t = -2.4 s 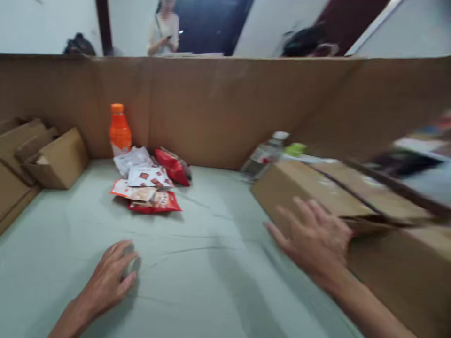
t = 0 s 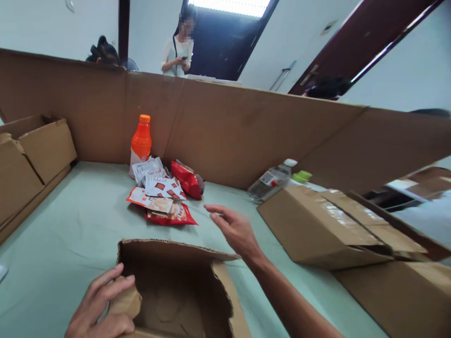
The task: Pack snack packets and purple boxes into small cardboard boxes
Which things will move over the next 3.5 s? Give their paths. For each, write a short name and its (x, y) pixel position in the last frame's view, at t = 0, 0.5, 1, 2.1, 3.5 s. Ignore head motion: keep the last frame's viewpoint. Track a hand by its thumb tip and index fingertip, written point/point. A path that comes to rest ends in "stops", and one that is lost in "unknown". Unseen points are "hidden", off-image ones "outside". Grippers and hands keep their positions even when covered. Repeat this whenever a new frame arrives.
small brown cardboard box: hidden hidden (190, 313) (192, 325) (193, 329)
orange-red and white snack packet: (149, 201) (144, 196) (222, 191) (166, 314) (164, 313)
right hand: (210, 214)/(201, 210) (161, 205)/(152, 204) (260, 215)/(255, 226) (217, 332)/outside unknown

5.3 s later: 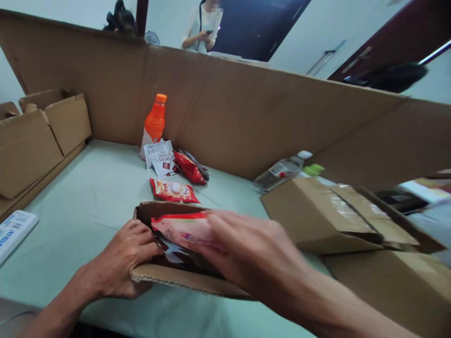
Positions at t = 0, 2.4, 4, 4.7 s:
small brown cardboard box: (185, 258) (263, 278) hidden (347, 260)
left hand: (152, 276)/(166, 265) (178, 250)/(181, 223) unknown
right hand: (192, 241)/(197, 248) (306, 337)/(287, 279) (182, 260)/(178, 238) (212, 242)/(201, 232)

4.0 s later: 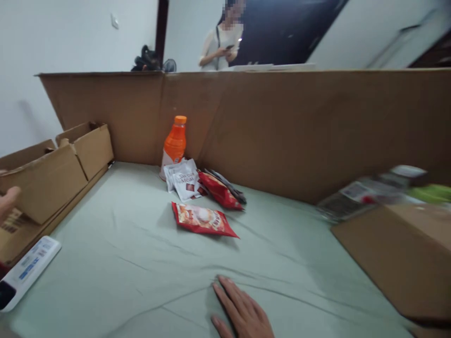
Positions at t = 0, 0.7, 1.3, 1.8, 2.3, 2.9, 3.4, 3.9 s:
small brown cardboard box: hidden hidden hidden (183, 322) outside (206, 305) (206, 336) outside
puffy red snack bag: (220, 192) (220, 192) (213, 188) (244, 199) (179, 295) (196, 316) stops
grey-white snack packets: (227, 185) (227, 185) (227, 185) (227, 185) (227, 185) (227, 185) (232, 185) (215, 268)
right hand: (219, 316)/(211, 283) (264, 304)/(245, 282) (223, 189)/(219, 190) (285, 237)/(283, 232) (212, 290)/(206, 309) (233, 190)/(221, 193) (231, 188)/(236, 190) (248, 288)/(273, 326)

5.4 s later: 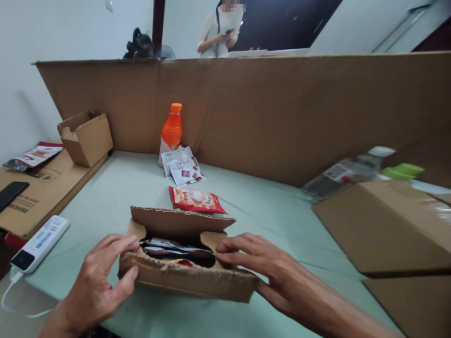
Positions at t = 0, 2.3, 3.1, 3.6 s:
small brown cardboard box: (183, 258) (328, 211) (332, 213) (332, 213)
small brown cardboard box: (88, 139) (88, 139) (90, 140) (113, 173)
red and cream snack packet: (197, 201) (197, 201) (187, 196) (188, 194)
left hand: (129, 261)/(139, 242) (161, 258)/(170, 246) (85, 142)/(73, 130) (91, 173)/(93, 169)
right hand: (243, 264)/(214, 261) (342, 207)/(373, 200) (194, 208)/(194, 197) (195, 205)/(194, 195)

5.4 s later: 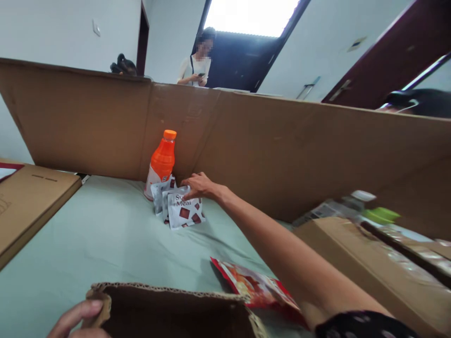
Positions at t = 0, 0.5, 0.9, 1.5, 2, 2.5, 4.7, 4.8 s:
white packets with brown squares: (184, 208) (179, 233) (173, 271) outside outside outside hidden hidden
red and cream snack packet: (255, 286) (255, 286) (255, 286) (255, 286) (247, 281) hidden hidden hidden

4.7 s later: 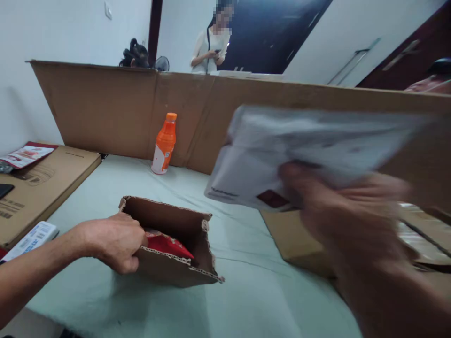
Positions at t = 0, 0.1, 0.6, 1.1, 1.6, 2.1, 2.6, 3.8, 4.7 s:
small brown cardboard box: (169, 242) (170, 244) (169, 244) (163, 242) (164, 246) (161, 242) (229, 270) outside outside
white snack packet: (303, 158) (323, 158) (200, 211) (154, 231) hidden hidden hidden hidden hidden
left hand: (130, 259)/(127, 263) (130, 260)/(127, 263) (132, 259)/(128, 261) (108, 251)/(116, 221) (125, 231)/(129, 209) (122, 229)/(134, 221) (156, 239)/(156, 214) outside outside
right hand: (272, 169)/(267, 172) (290, 178)/(286, 196) (151, 238)/(152, 244) (212, 243)/(200, 236) (218, 224)/(197, 214) (182, 280)/(166, 233) (260, 319)/(253, 269) (262, 214)/(252, 210) (288, 247)/(272, 228)

